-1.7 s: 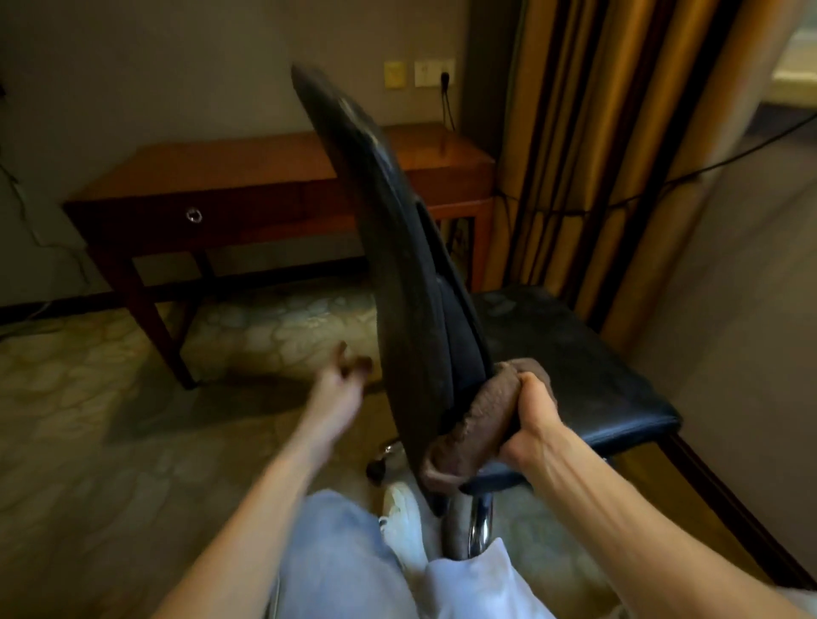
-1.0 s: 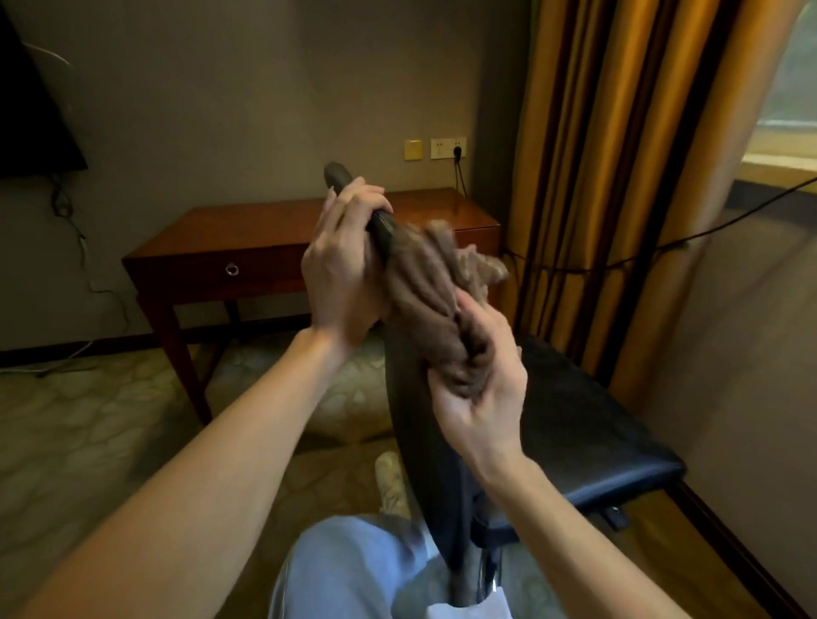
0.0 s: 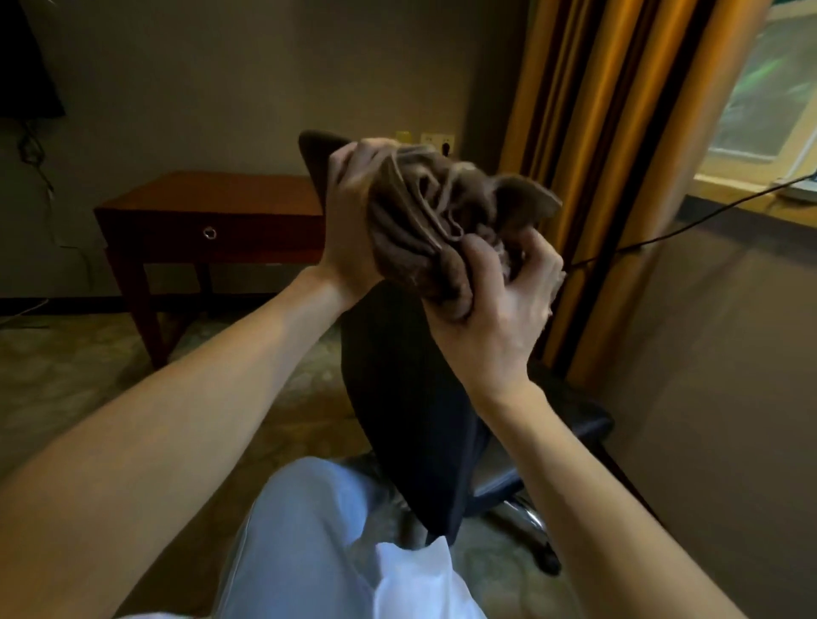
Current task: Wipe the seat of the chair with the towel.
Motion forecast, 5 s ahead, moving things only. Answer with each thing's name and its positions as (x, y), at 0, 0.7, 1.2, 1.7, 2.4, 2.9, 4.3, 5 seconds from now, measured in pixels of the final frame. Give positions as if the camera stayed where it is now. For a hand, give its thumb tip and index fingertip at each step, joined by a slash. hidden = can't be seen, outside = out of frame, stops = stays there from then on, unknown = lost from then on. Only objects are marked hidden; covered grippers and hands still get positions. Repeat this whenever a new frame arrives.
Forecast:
brown towel: (440, 219) (511, 236) (590, 426) (589, 382) (604, 324) (618, 325) (518, 418) (476, 354)
black leather swivel chair: (434, 370) (434, 362) (481, 345) (500, 326) (495, 325) (497, 335) (495, 312) (497, 313)
left hand: (404, 172)/(410, 158) (458, 173)/(457, 165) (613, 185)/(596, 174) (487, 142)/(474, 156) (447, 135)/(442, 159) (447, 142)/(443, 163) (381, 137)/(382, 163) (310, 186)/(355, 187)
right hand: (432, 268)/(471, 239) (488, 266)/(523, 231) (581, 445)/(589, 416) (570, 403)/(590, 355) (578, 323)/(593, 297) (582, 343)/(581, 310) (463, 431)/(469, 422) (436, 357)/(444, 350)

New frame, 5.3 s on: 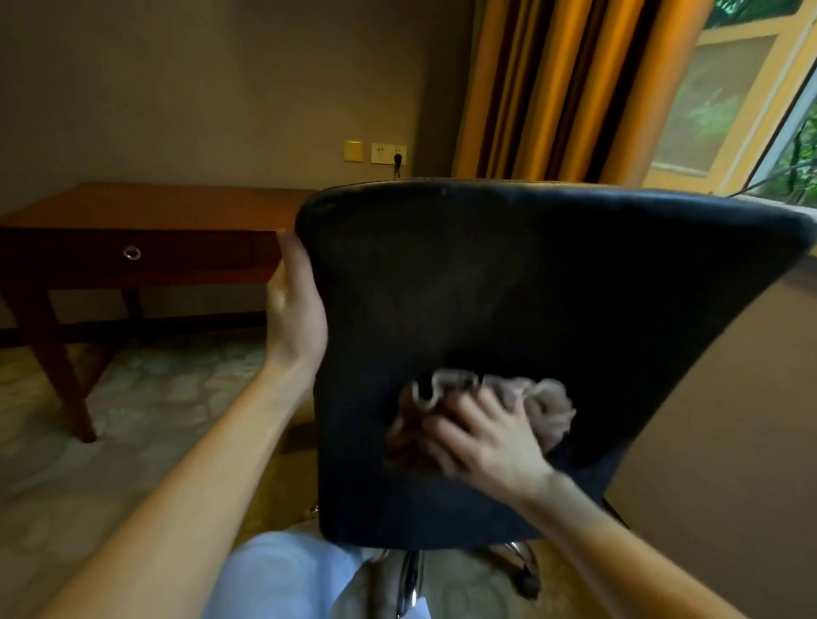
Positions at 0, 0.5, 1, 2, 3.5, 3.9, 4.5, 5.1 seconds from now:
brown towel: (475, 411) (446, 235) (469, 350) (383, 182) (413, 503) (386, 436) (409, 481) (394, 566)
black leather swivel chair: (498, 364) (494, 367) (504, 379) (485, 392) (462, 361) (446, 378) (430, 380) (419, 387)
left hand: (290, 228)/(339, 223) (274, 245)/(368, 249) (297, 276)/(366, 279) (224, 312)/(340, 327) (317, 386)/(362, 410) (347, 443)/(357, 449) (340, 440)/(357, 454) (309, 426)/(337, 441)
right hand: (424, 434)/(426, 417) (415, 250)/(428, 236) (418, 370)/(424, 350) (323, 170)/(342, 148) (377, 515)/(382, 505) (359, 446)/(363, 433) (395, 498)/(396, 482) (372, 582)/(357, 574)

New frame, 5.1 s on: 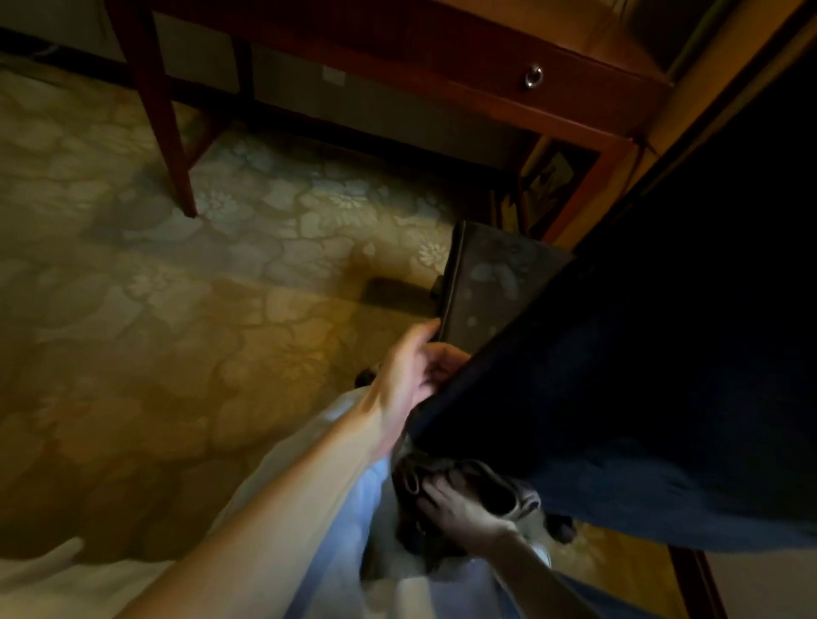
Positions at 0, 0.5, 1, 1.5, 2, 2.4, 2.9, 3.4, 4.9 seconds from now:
brown towel: (460, 498) outside (550, 516) outside (610, 484) outside (623, 538) outside (755, 522)
black leather swivel chair: (638, 351) (762, 337) (688, 323) (761, 355) (723, 324) (726, 322) (684, 320) (712, 308) (664, 302)
left hand: (432, 326)/(468, 367) (477, 375)/(496, 420) (444, 355)/(465, 366) (550, 394)/(480, 367) (576, 322)/(494, 298) (589, 313)/(512, 288) (565, 285)/(487, 263) (527, 338)/(489, 367) (514, 327)/(511, 365)
right hand: (432, 502)/(416, 482) outside (502, 531)/(504, 516) outside (561, 494)/(561, 480) (800, 428)/outside (604, 517)/(602, 521) outside (777, 533)/(795, 522)

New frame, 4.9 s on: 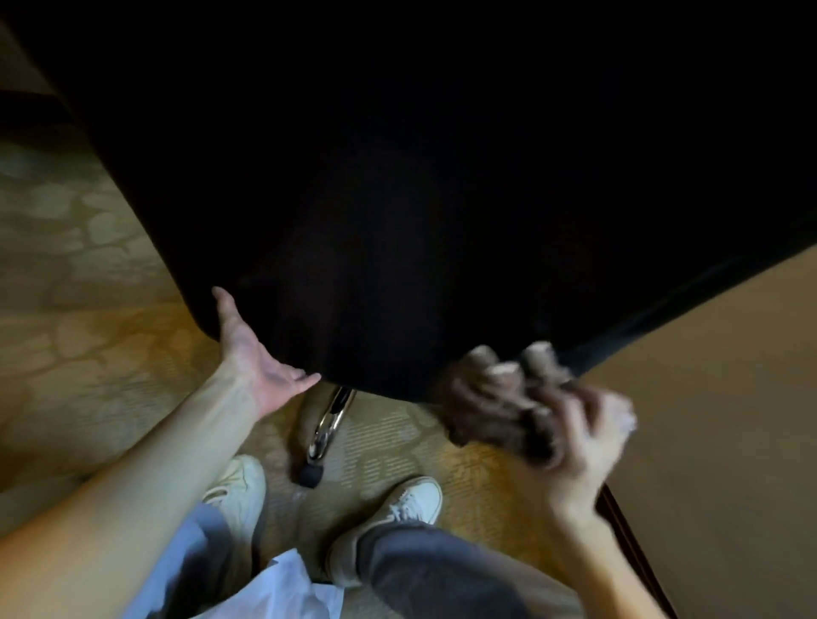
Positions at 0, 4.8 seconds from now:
black leather swivel chair: (408, 198) (612, 46)

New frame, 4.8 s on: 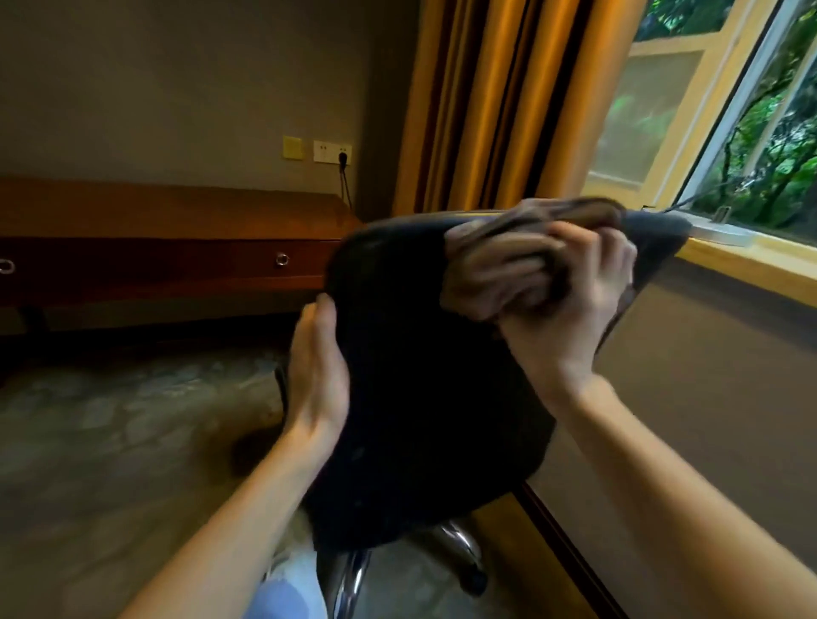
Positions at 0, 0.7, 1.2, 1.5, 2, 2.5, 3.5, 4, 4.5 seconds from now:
brown towel: (523, 255) (583, 281) (374, 503) (348, 475) (362, 518) (378, 523) (522, 307) (481, 451) (566, 379)
black leather swivel chair: (440, 383) (426, 350) (397, 336) (417, 354) (340, 413) (346, 430) (404, 447) (467, 394) (480, 386)
left hand: (323, 293)/(345, 288) (283, 266)/(298, 258) (265, 295)/(316, 291) (278, 385)/(288, 384) (236, 427)/(283, 432) (268, 443)/(316, 466) (351, 476)/(390, 509) (321, 467)/(355, 488) (362, 467)/(339, 454)
right hand: (516, 266)/(540, 233) (559, 78)/(573, 81) (322, 536)/(317, 526) (341, 472)/(342, 459) (331, 543)/(325, 533) (359, 541)/(359, 527) (546, 240)/(546, 222) (483, 469)/(494, 439) (578, 383)/(607, 371)

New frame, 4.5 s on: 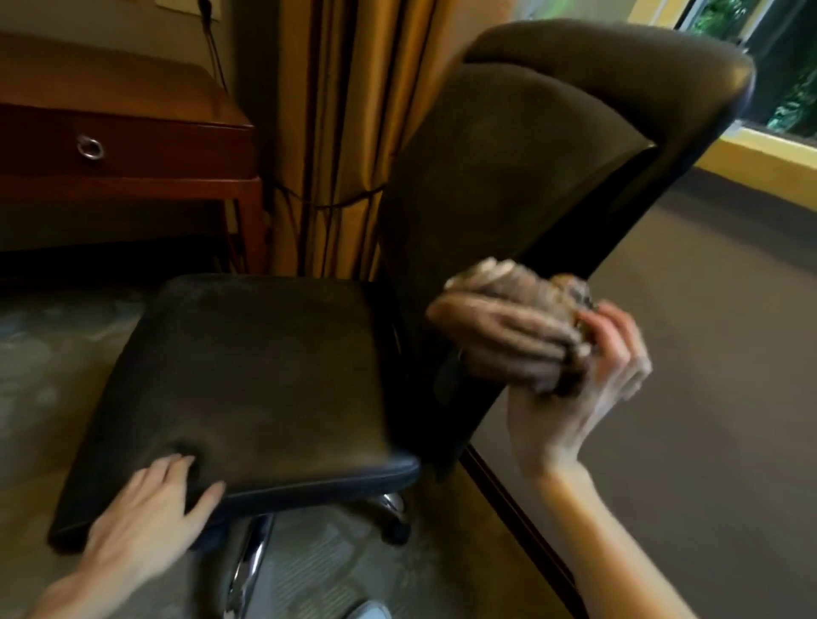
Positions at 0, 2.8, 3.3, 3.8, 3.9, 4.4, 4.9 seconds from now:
brown towel: (517, 325) (437, 383) (514, 233) (407, 382) (363, 283) (456, 205) (383, 404)
black leather swivel chair: (396, 332) (332, 350) (330, 361) (318, 365) (322, 372) (322, 360) (305, 346)
left hand: (219, 465)/(189, 444) (222, 554)/(178, 481) (221, 577)/(175, 490) (194, 515)/(179, 488) (184, 497)/(171, 477) (154, 497)/(156, 456) (140, 486)/(134, 468)
right hand: (536, 332)/(579, 312) (381, 405)/(377, 397) (450, 290)/(468, 265) (357, 384)/(344, 364) (354, 257)/(343, 222) (409, 251)/(406, 208) (350, 427)/(343, 408)

